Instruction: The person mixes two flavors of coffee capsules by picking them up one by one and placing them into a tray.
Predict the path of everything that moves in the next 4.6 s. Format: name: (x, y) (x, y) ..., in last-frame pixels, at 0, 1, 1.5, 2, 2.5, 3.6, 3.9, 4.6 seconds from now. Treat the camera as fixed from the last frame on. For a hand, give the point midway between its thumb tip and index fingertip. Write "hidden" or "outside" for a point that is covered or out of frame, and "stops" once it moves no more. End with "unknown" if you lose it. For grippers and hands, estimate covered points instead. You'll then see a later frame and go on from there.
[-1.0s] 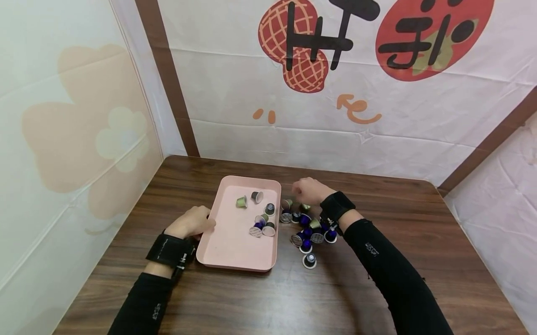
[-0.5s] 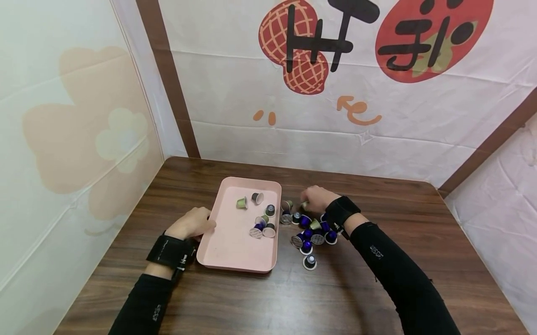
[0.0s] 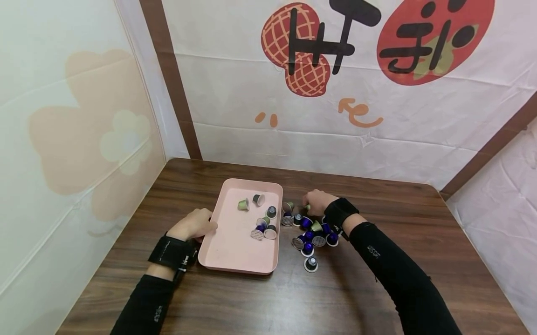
light green coffee capsule: (307, 207) (297, 198) (282, 195) (272, 195) (269, 200) stops
right hand: (294, 210) (284, 200) (268, 197) (258, 198) (260, 197) (313, 212) (318, 215) (322, 223)

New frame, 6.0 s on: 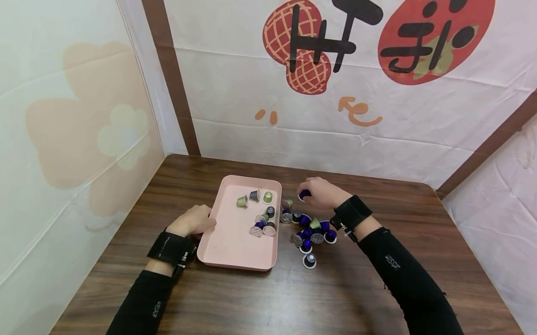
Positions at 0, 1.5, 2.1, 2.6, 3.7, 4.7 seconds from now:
blue coffee capsule: (305, 195) (253, 201) (254, 196) stops
blue coffee capsule: (325, 226) (325, 226) (325, 226) (325, 226) (326, 223) (313, 204)
right hand: (288, 197) (250, 199) (274, 202) (301, 211) (313, 226) (296, 207)

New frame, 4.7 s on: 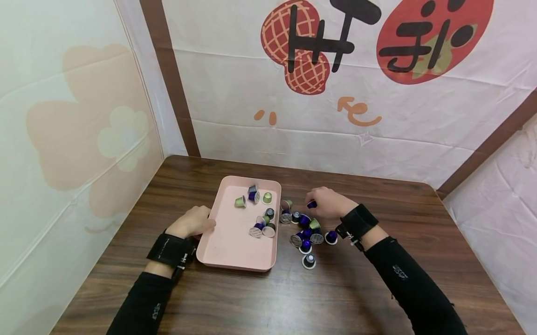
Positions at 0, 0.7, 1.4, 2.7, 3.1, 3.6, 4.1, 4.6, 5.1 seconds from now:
blue coffee capsule: (311, 204) (277, 202) (257, 204) (270, 243) stops
light green coffee capsule: (315, 224) (315, 224) (315, 224) (315, 224) (315, 224) (315, 224) (321, 223) (326, 221) (321, 208)
right hand: (295, 208) (262, 205) (243, 208) (279, 209) (296, 217) (305, 223) (310, 223) (313, 221) (307, 210)

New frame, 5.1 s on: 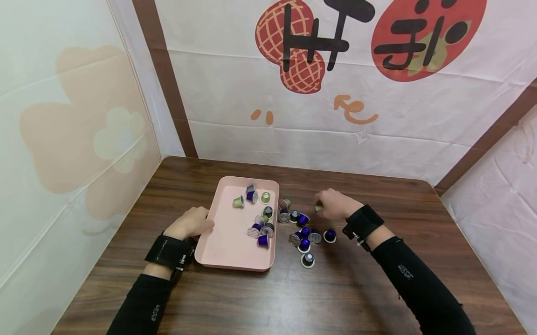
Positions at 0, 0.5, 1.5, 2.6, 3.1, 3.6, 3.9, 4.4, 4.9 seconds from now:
light green coffee capsule: (319, 207) (302, 205) (256, 223) (237, 259) stops
blue coffee capsule: (330, 235) (330, 235) (330, 235) (330, 235) (330, 235) (330, 235) (331, 233) (328, 228) (316, 223)
right hand: (305, 209) (287, 209) (241, 225) (275, 219) (313, 218) (318, 229) (316, 232) (313, 230) (300, 223)

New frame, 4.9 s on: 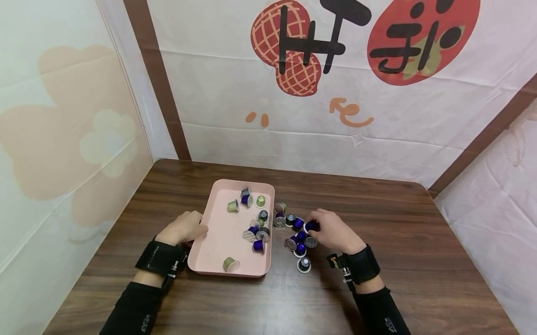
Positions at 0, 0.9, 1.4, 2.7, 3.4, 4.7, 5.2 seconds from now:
blue coffee capsule: (311, 227) (257, 218) (239, 222) (226, 225) stops
blue coffee capsule: (311, 242) (311, 242) (311, 242) (311, 242) (317, 240) (271, 225) (244, 223)
right hand: (296, 227) (243, 219) (227, 223) (296, 232) (302, 238) (256, 223) (229, 223)

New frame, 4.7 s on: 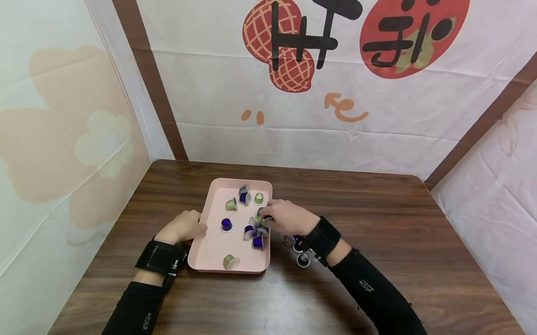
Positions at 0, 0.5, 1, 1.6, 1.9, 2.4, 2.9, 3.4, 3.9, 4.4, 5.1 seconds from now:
blue coffee capsule: (268, 221) (241, 221) (232, 225) stops
dark gray coffee capsule: (303, 260) (303, 260) (303, 260) (303, 260) (303, 260) (303, 259) (311, 261) (308, 257) (284, 237) (252, 239) (239, 239)
right hand: (253, 220) (226, 221) (235, 218) (270, 226) (283, 237) (291, 259) (297, 265) (293, 260) (268, 241) (239, 242) (226, 237)

